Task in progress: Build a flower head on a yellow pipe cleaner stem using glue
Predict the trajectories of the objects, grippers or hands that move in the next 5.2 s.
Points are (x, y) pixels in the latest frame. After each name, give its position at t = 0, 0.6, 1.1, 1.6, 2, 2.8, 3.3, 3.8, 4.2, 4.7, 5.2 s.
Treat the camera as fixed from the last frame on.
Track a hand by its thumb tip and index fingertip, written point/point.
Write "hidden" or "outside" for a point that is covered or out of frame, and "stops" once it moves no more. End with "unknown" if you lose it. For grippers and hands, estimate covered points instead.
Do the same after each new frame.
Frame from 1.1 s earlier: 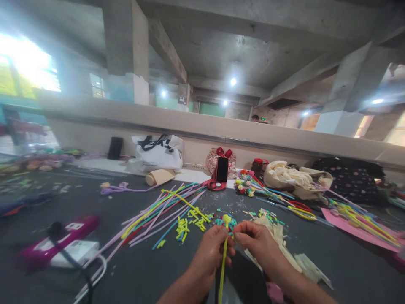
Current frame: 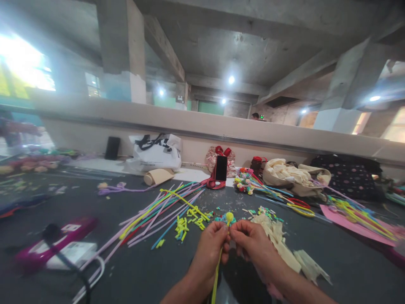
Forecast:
yellow pipe cleaner flower stem: (220, 259) (220, 254) (221, 256) (221, 254) (225, 258) (231, 274) (229, 277) (230, 276) (230, 276) (228, 268) (235, 264)
left hand: (229, 227)/(227, 231) (232, 227)/(226, 231) (235, 231)/(229, 234) (232, 232)/(228, 233) (238, 241)/(234, 248) (247, 260)/(241, 266) (249, 263)/(243, 269) (248, 264)/(245, 267) (247, 263)/(246, 266) (246, 251)/(246, 258) (249, 247)/(245, 262)
right hand: (229, 232)/(232, 240) (230, 233)/(232, 239) (234, 240)/(234, 244) (235, 238)/(232, 242) (249, 237)/(249, 243) (257, 244)/(261, 253) (256, 248)/(260, 257) (254, 248)/(259, 259) (255, 249)/(258, 260) (271, 238)/(265, 245) (276, 240)/(267, 237)

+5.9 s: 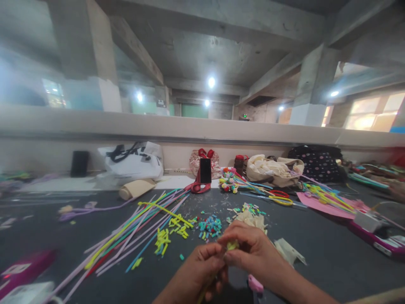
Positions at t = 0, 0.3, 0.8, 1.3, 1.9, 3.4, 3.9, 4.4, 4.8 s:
yellow pipe cleaner flower stem: (217, 269) (217, 270) (217, 268) (211, 263) (207, 257) (211, 261) (211, 259) (216, 262) (216, 264)
left hand: (229, 255)/(224, 269) (229, 253)/(227, 268) (229, 252)/(229, 266) (221, 242)/(223, 255) (217, 239)/(214, 249) (222, 241)/(222, 252) (221, 243)/(219, 251) (227, 249)/(223, 258) (232, 250)/(228, 259)
right hand: (223, 257)/(217, 251) (225, 256)/(220, 254) (225, 251)/(217, 240) (234, 232)/(232, 234) (229, 232)/(225, 233) (218, 237)/(214, 229) (234, 214)/(225, 215) (226, 245)/(217, 227) (224, 240)/(220, 241)

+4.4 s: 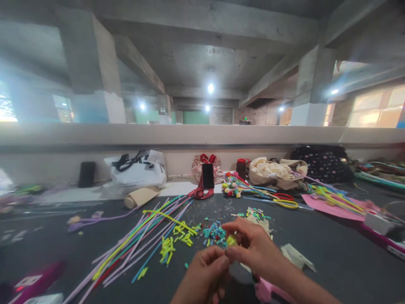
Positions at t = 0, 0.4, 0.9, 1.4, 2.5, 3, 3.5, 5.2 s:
yellow pipe cleaner flower stem: (221, 269) (221, 272) (223, 270) (210, 262) (213, 269) (196, 253) (206, 262) hidden
left hand: (231, 256)/(228, 266) (236, 257)/(233, 267) (234, 254)/(230, 268) (216, 241)/(219, 250) (221, 247)/(224, 258) (199, 231)/(204, 243) (211, 243)/(211, 257) unknown
right hand: (230, 251)/(221, 234) (228, 246)/(224, 247) (228, 245)/(225, 248) (233, 237)/(234, 244) (228, 232)/(221, 219) (225, 243)/(229, 249) (222, 249)/(217, 230) outside

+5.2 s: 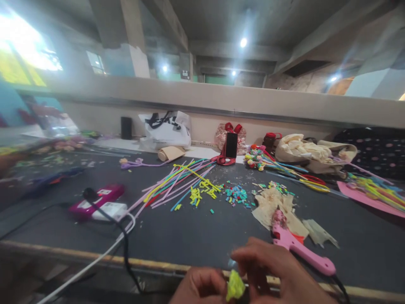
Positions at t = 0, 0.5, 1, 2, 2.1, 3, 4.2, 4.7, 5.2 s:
yellow pipe cleaner flower stem: hidden (242, 283) (196, 239) (196, 211) (195, 210) (195, 210) (201, 199) stops
right hand: outside/(232, 263) (240, 297)/(229, 288) (254, 220)/(249, 224) (231, 198)/(234, 199) (230, 198)/(232, 198) (212, 201)/(213, 197) (226, 208)/(221, 210) (212, 188)/(212, 190) (212, 184)/(209, 183)

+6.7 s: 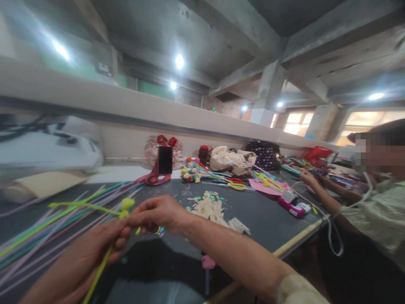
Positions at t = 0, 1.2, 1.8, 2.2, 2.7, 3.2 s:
yellow pipe cleaner flower stem: (110, 248) (107, 273) (149, 268) (169, 265) (172, 263) (178, 242)
pink hot glue gun: (208, 260) (208, 260) (208, 260) (220, 249) (255, 206) (250, 209)
crumpled beige paper: (209, 213) (209, 213) (209, 213) (209, 213) (217, 222) (214, 224)
right hand: (129, 223)/(135, 223) (184, 215)/(191, 216) (230, 252)/(224, 244) (228, 257)/(221, 250) (254, 211)/(248, 215) (247, 211)/(244, 225)

